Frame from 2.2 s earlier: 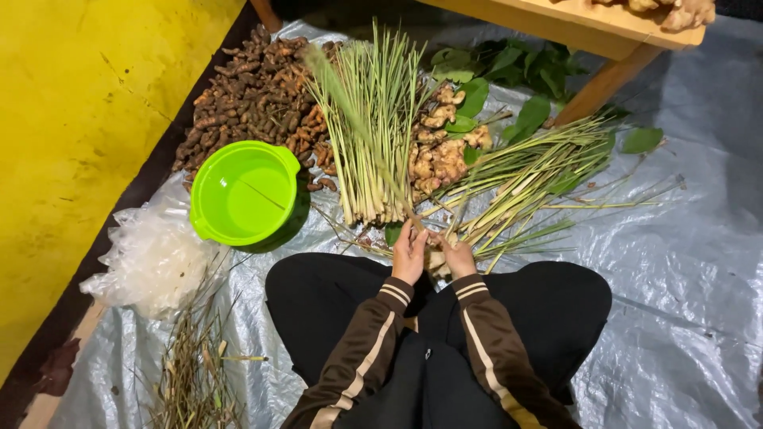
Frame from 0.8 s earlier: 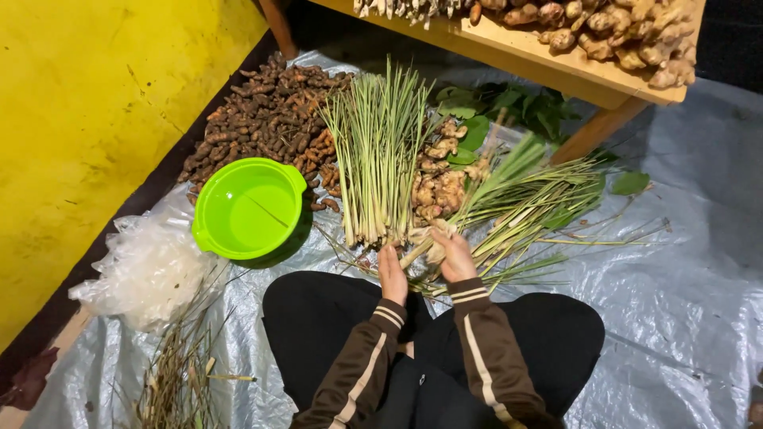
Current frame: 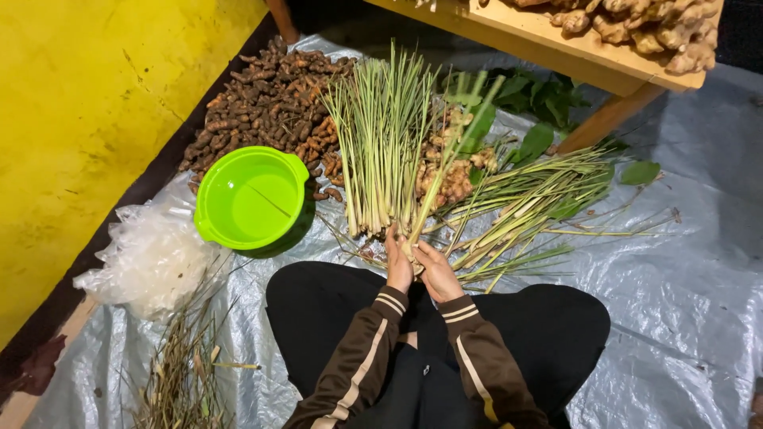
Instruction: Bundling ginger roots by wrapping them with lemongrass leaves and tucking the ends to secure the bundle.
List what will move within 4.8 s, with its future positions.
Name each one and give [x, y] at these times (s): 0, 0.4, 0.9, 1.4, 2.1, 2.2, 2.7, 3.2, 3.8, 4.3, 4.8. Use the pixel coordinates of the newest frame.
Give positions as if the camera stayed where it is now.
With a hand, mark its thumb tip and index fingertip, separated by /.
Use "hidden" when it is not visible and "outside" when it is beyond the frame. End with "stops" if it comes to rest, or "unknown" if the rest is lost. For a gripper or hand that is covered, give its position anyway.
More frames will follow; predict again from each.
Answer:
crumpled beige cloth: [412, 255] [420, 259] [431, 257] [426, 267] [421, 261] [423, 261] [416, 266] [462, 256] [480, 256] [452, 270] [441, 262]
lemongrass stalk: [447, 167] [406, 164] [370, 155] [370, 170] [381, 162] [378, 163] [378, 175] [377, 136] hidden hidden hidden
lemongrass stalk: hidden hidden hidden hidden hidden hidden hidden hidden [466, 210] [484, 194] [523, 214]
left hand: [401, 236]/[395, 222] [422, 240]/[415, 232] [416, 233]/[419, 224] [420, 243]/[409, 227] [417, 241]/[411, 235] [418, 242]/[412, 235] [407, 234]/[404, 227] [384, 195]/[378, 180] [443, 268]/[432, 255] [438, 272]/[435, 265] [423, 255]/[422, 256]
right hand: [414, 246]/[416, 235] [412, 262]/[419, 249] [445, 245]/[438, 239] [442, 244]/[429, 246] [427, 253]/[426, 246] [432, 249]/[432, 245] [413, 261]/[417, 254] [473, 250]/[477, 246] [503, 248]/[496, 246] [454, 256]/[456, 255] [449, 252]/[449, 246]

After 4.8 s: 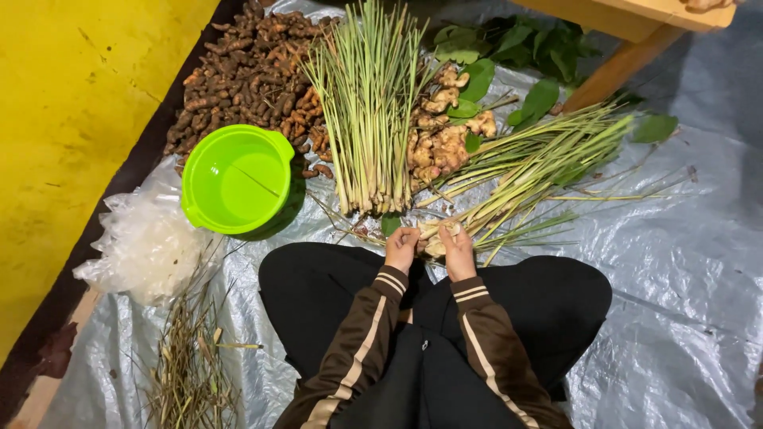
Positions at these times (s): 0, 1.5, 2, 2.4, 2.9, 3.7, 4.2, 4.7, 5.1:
crumpled beige cloth: [436, 237] [428, 216] [440, 204] [464, 174] [409, 216] [426, 223] [426, 224] [429, 233] [447, 233]
lemongrass stalk: [522, 181] [486, 155] [487, 155] [485, 149] [371, 170] [347, 157] [339, 144] [366, 138] [355, 109]
left hand: [418, 230]/[417, 231] [420, 217]/[424, 217] [420, 221]/[424, 219] [419, 218]/[417, 211] [391, 202]/[392, 195] [404, 201]/[407, 191] [409, 205]/[406, 193] [415, 215]/[403, 200] [376, 179]/[366, 168]
right hand: [444, 226]/[445, 220] [425, 210]/[427, 203] [445, 190]/[453, 195] [475, 171]/[475, 163] [405, 221]/[408, 227] [427, 215]/[433, 204] [426, 226]/[431, 211] [431, 220]/[432, 216] [454, 220]/[456, 218]

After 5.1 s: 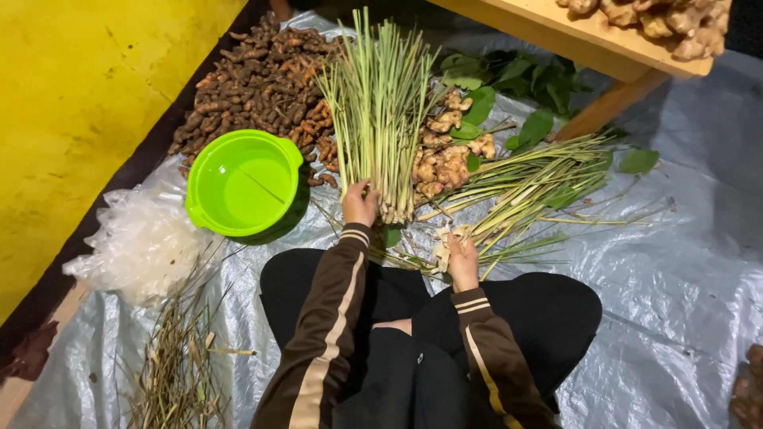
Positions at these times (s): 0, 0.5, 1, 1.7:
crumpled beige cloth: [446, 247] [462, 244] [464, 243] [457, 242]
left hand: [378, 191]/[369, 179] [380, 191]/[379, 177] [433, 233]/[432, 227] [436, 226]/[435, 225]
right hand: [453, 234]/[455, 232] [473, 236]/[473, 237] [479, 237]/[479, 239] [472, 241]/[463, 236]

